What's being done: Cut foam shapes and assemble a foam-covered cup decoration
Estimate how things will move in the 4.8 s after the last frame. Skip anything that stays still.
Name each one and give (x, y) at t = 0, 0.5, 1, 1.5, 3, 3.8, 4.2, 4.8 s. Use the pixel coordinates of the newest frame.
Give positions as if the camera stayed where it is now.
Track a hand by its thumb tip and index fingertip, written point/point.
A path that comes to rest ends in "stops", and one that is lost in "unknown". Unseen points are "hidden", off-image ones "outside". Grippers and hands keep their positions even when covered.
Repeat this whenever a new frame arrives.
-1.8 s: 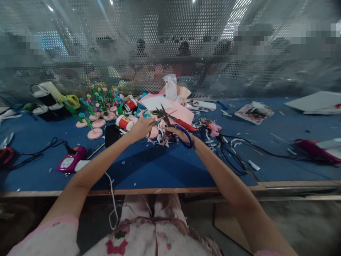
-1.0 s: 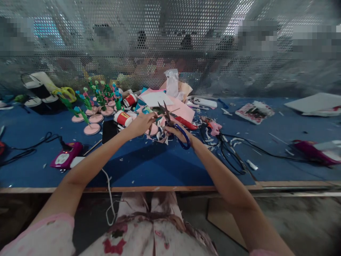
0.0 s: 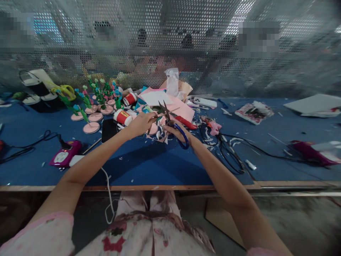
left hand: (155, 119)/(157, 120) (154, 119)/(157, 120) (154, 119)/(157, 120) (151, 117)/(155, 117) (152, 119)/(154, 117) (148, 121)/(153, 114) (151, 122)/(154, 123) (150, 121)/(153, 118)

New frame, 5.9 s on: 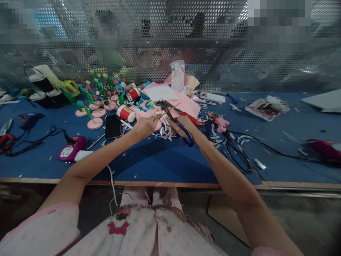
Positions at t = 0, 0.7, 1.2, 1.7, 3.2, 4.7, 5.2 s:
left hand: (152, 122)/(157, 114) (159, 115)/(158, 122) (157, 123)/(161, 118) (153, 119)/(157, 116) (155, 117)/(156, 120) (154, 117)/(157, 114) (155, 120)/(157, 116)

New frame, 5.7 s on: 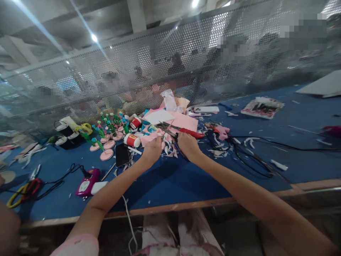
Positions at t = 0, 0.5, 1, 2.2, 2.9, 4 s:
blue-handled scissors: (174, 136) (175, 137) (179, 135) (181, 131) (180, 131) (178, 131)
thin wooden stick with green end: (165, 132) (165, 135) (165, 140) (159, 136) (157, 140) hidden
left hand: (160, 142)/(160, 140) (161, 143)/(164, 139) (162, 145)/(165, 143) (161, 135)/(158, 135) (160, 138)/(158, 140) (141, 148)/(143, 133)
right hand: (178, 137)/(180, 138) (178, 140)/(181, 141) (171, 134)/(177, 145) (185, 138)/(190, 136) (183, 136)/(188, 133) (180, 138)/(186, 134)

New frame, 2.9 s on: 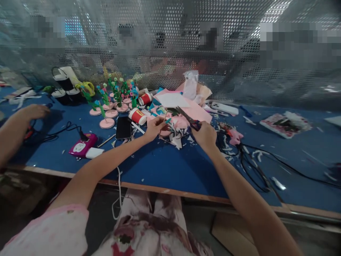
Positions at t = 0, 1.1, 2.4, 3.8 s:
red and white paper cup: (137, 117) hidden hidden (117, 111)
left hand: (169, 121)/(166, 122) (145, 126)/(150, 111) (138, 118)/(145, 116) (139, 111)/(144, 111)
right hand: (192, 127)/(198, 124) (188, 128)/(195, 125) (184, 130)/(185, 127) (192, 126)/(192, 125)

